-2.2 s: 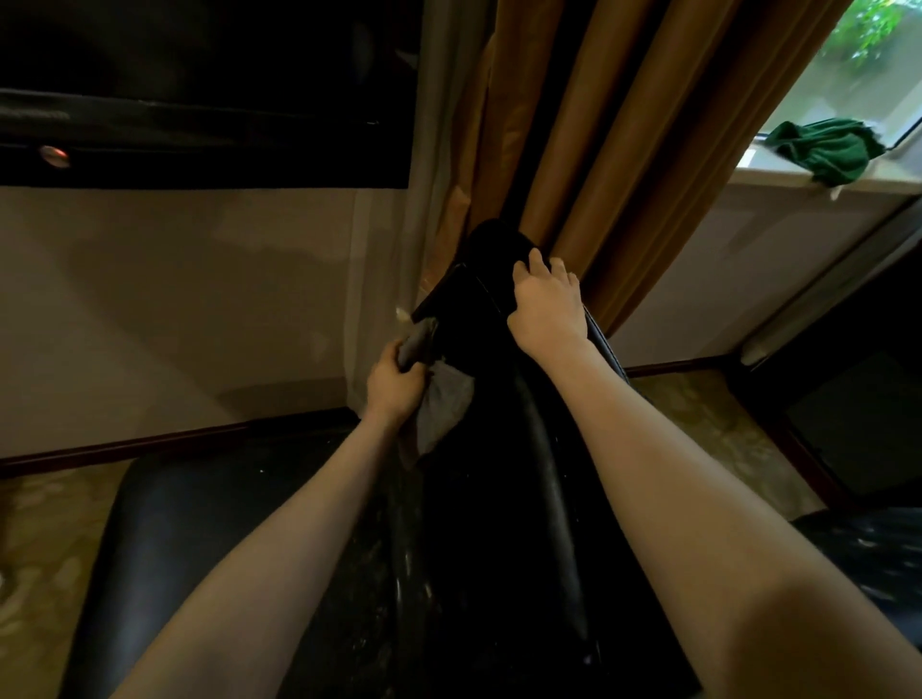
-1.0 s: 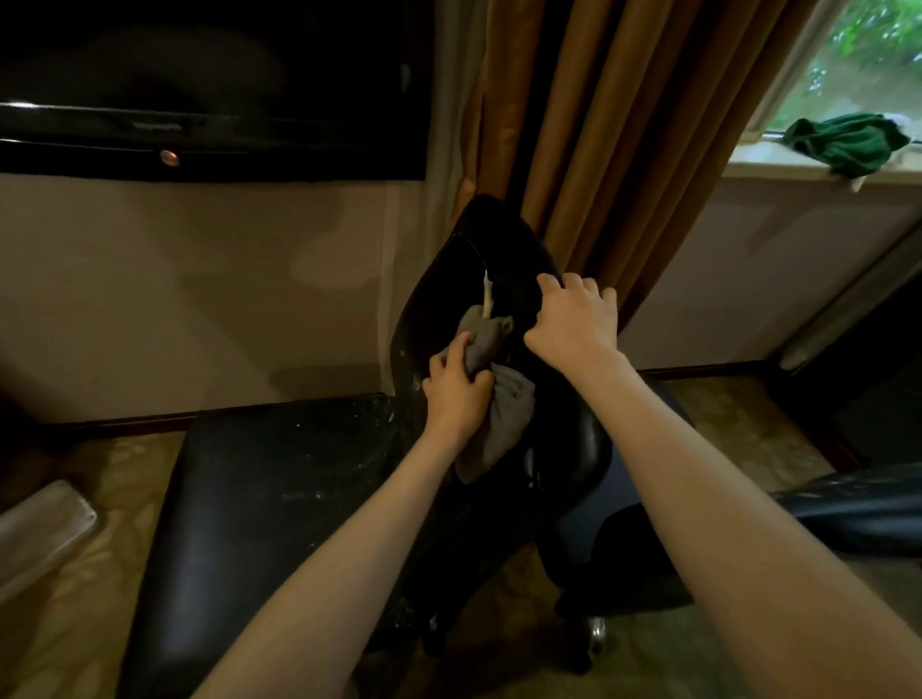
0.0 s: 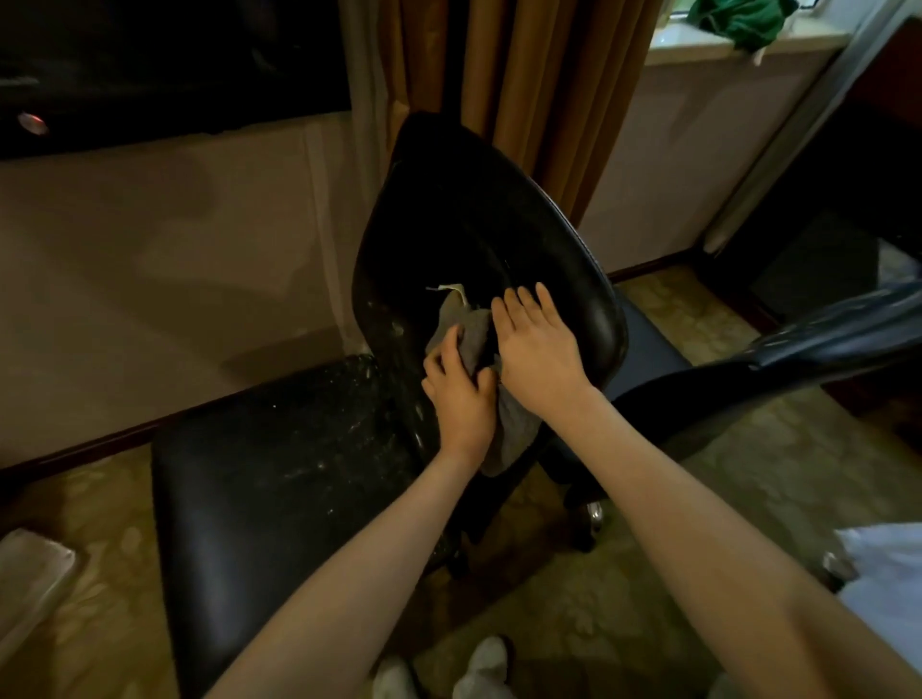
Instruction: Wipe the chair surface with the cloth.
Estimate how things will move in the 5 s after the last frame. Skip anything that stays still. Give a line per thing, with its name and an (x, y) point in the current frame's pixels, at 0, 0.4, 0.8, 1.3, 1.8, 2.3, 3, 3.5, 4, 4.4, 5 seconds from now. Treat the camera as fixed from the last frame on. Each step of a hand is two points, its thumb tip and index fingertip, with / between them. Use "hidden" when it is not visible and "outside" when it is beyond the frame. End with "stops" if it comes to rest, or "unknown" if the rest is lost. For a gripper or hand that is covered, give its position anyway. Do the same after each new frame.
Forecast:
grey cleaning cloth: (480, 368) (439, 404) (411, 327) (420, 324) (382, 365) (388, 290) (340, 260) (343, 271) (340, 320) (358, 268) (403, 370)
left hand: (484, 367)/(454, 323) (430, 390)/(406, 367) (401, 334)/(376, 312) (414, 337)/(404, 330) (374, 373)/(364, 367) (380, 303)/(374, 291) (335, 267)/(328, 260) (334, 279)/(329, 271) (328, 331)/(324, 322) (349, 283)/(344, 270) (394, 387)/(396, 367)
right hand: (490, 335)/(493, 278) (504, 411)/(491, 360) (433, 409)/(434, 340) (426, 375)/(420, 328) (396, 402)/(376, 365) (405, 370)/(397, 331) (348, 291)/(330, 256) (347, 291)/(335, 270) (346, 345)/(336, 320) (366, 299)/(351, 264) (415, 437)/(415, 392)

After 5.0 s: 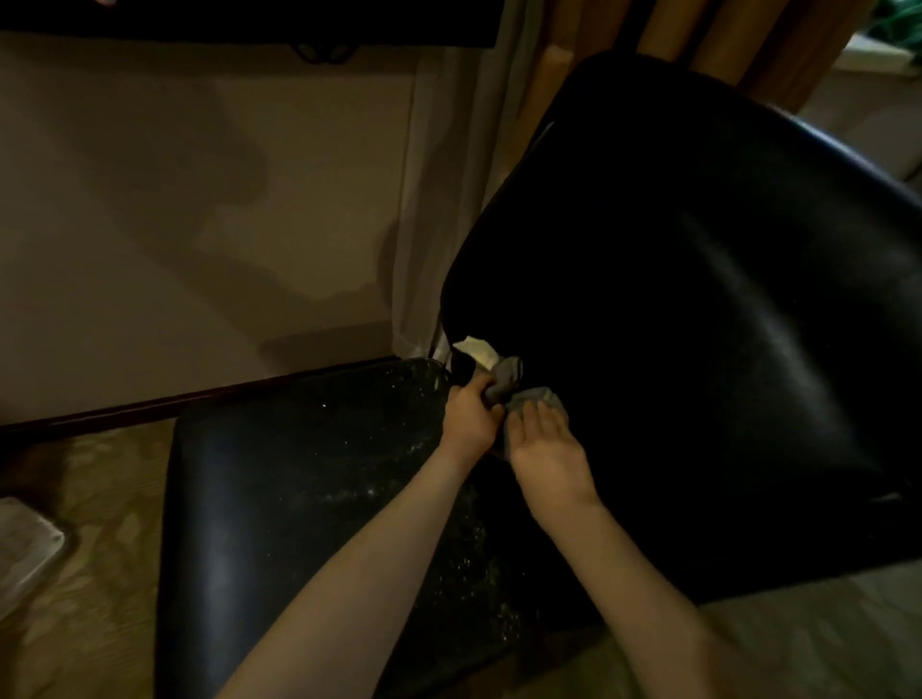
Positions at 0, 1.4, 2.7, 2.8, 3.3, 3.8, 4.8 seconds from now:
grey cleaning cloth: (511, 392) (532, 582) (540, 571) (542, 564) (525, 575) (511, 541) (476, 444)
left hand: (494, 413)/(497, 386) (517, 581)/(525, 550) (527, 581)/(517, 533) (532, 572)/(516, 519) (514, 569)/(506, 539) (511, 512)/(506, 486) (470, 443)/(468, 423)
right hand: (524, 489)/(529, 425) (548, 658)/(536, 578) (572, 682)/(554, 614) (579, 656)/(565, 603) (552, 653)/(533, 607) (518, 604)/(509, 591) (489, 493)/(483, 452)

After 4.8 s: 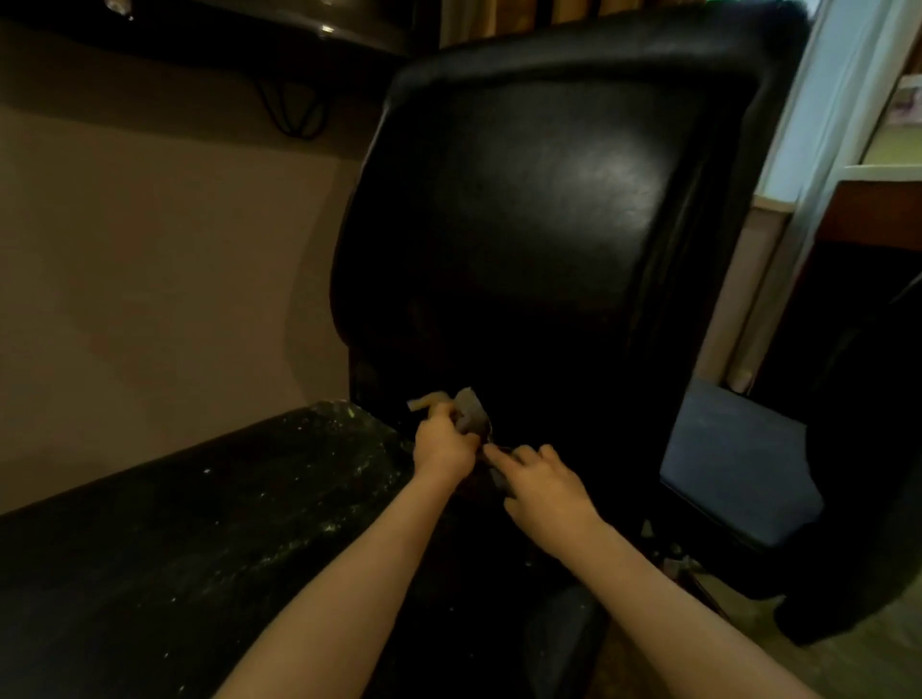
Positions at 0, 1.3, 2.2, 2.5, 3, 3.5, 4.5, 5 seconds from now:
grey cleaning cloth: (475, 429) (406, 259) (376, 276) (367, 359) (417, 224) (402, 278) (435, 394) (528, 524)
left hand: (467, 430)/(460, 414) (344, 420)/(351, 420) (302, 422)/(309, 414) (304, 402)/(308, 405) (317, 357)/(322, 331) (334, 301)/(316, 252) (368, 387)/(366, 338) (443, 510)/(452, 476)
right hand: (506, 493)/(486, 435) (416, 286)/(410, 253) (372, 271)/(374, 249) (358, 343)/(348, 326) (415, 238)/(417, 210) (421, 290)/(408, 249) (444, 378)/(440, 344) (538, 535)/(543, 494)

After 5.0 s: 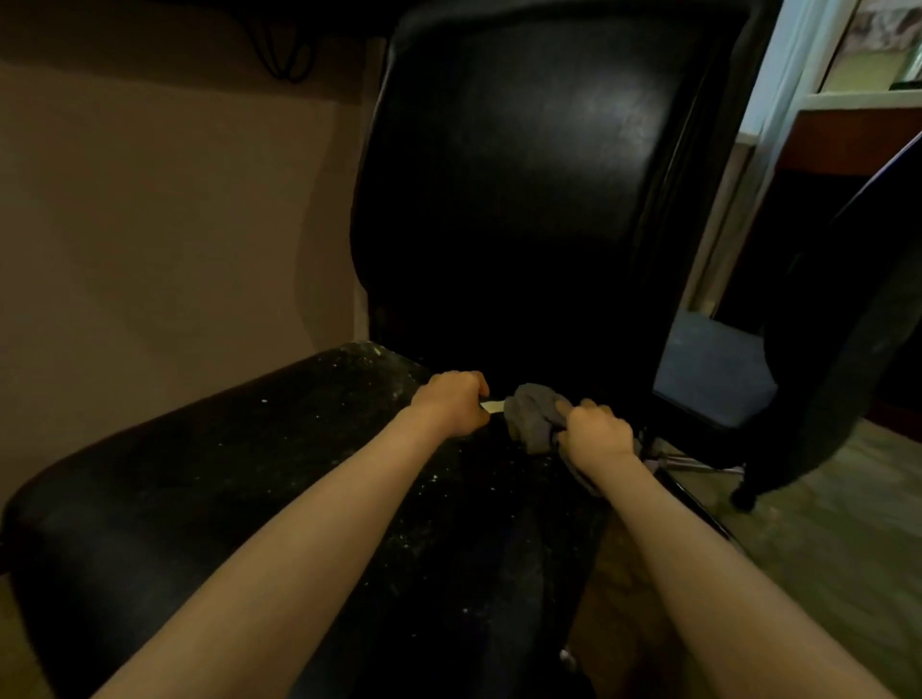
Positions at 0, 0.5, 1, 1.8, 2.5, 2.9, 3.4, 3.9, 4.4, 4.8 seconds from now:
grey cleaning cloth: (547, 422) (552, 416) (549, 422) (557, 426) (563, 417) (527, 461) (553, 457) (508, 509) (542, 488) (444, 523)
left hand: (482, 412)/(483, 388) (499, 425)/(495, 428) (479, 486)/(487, 483) (448, 508)/(452, 492) (450, 511)/(456, 494) (452, 506)/(455, 490) (460, 453)/(488, 409) (487, 494)/(500, 440) (521, 488)/(528, 437) (425, 504)/(437, 472)
right hand: (557, 429)/(557, 398) (558, 415)/(551, 378) (558, 421)/(549, 387) (564, 432)/(557, 393) (574, 422)/(564, 382) (524, 473)/(518, 437) (555, 459)/(551, 425) (497, 501)/(493, 472) (540, 476)/(540, 447) (446, 516)/(457, 486)

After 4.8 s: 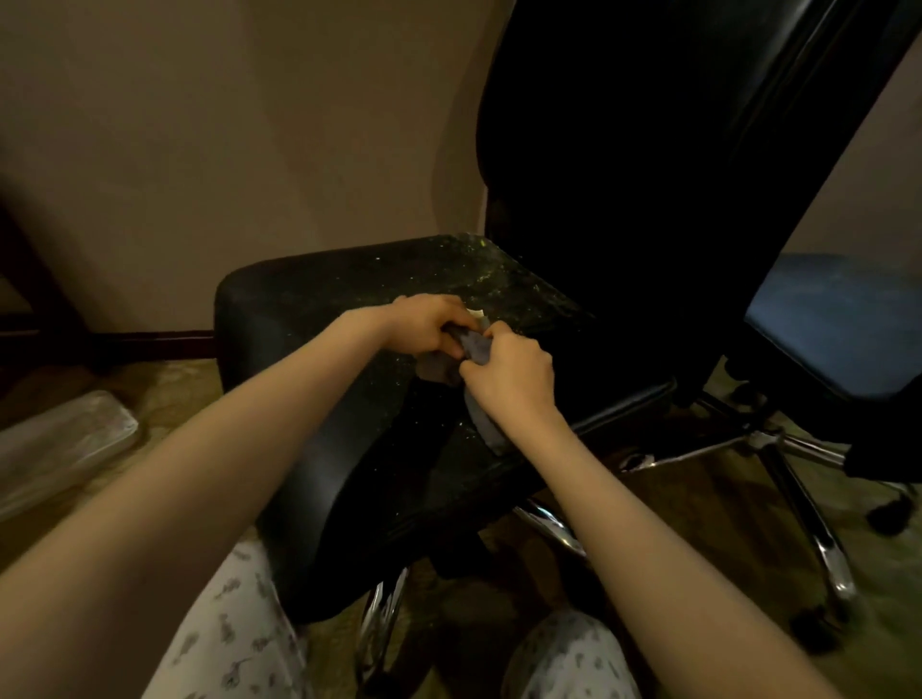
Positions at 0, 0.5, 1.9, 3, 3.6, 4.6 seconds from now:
grey cleaning cloth: (470, 368) (523, 374) (362, 379) (304, 430) (256, 444) (229, 342)
left hand: (460, 350)/(481, 332) (504, 344)/(531, 341) (332, 348)/(349, 320) (301, 413)/(292, 385) (257, 418)/(259, 387) (189, 454)/(173, 455)
right hand: (467, 356)/(487, 341) (518, 364)/(538, 338) (343, 358)/(354, 334) (307, 416)/(277, 364) (263, 423)/(237, 374) (233, 325)/(219, 290)

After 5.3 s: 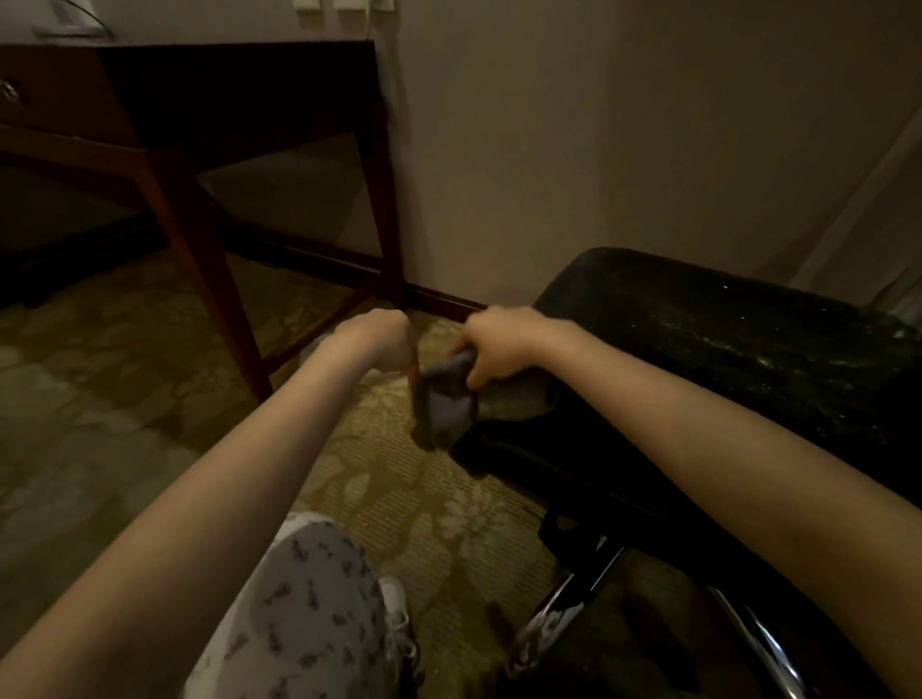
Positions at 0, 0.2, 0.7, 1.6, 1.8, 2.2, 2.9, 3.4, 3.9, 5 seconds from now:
grey cleaning cloth: (464, 395) (502, 345) (524, 377) (587, 331) (597, 315) (602, 363) (667, 366) outside (886, 420) (694, 460)
black leather swivel chair: (764, 404) (764, 404) (764, 404) (764, 404) (842, 417) (829, 407) (854, 402) (897, 401) (875, 387) (726, 339)
left hand: (408, 362)/(409, 363) (413, 370)/(425, 383) (463, 383)/(462, 386) (513, 384)/(501, 383) (514, 392)/(500, 391) (546, 447)/(533, 442) (594, 399)/(599, 393) (746, 440)/(748, 430) (748, 449)/(758, 437) (657, 382)/(662, 372)
right hand: (459, 372)/(439, 352) (500, 326)/(493, 314) (536, 375)/(520, 332) (604, 336)/(604, 294) (619, 306)/(618, 269) (625, 357)/(614, 318) (695, 367)/(706, 332) outside (910, 419)/outside (668, 464)/(749, 467)

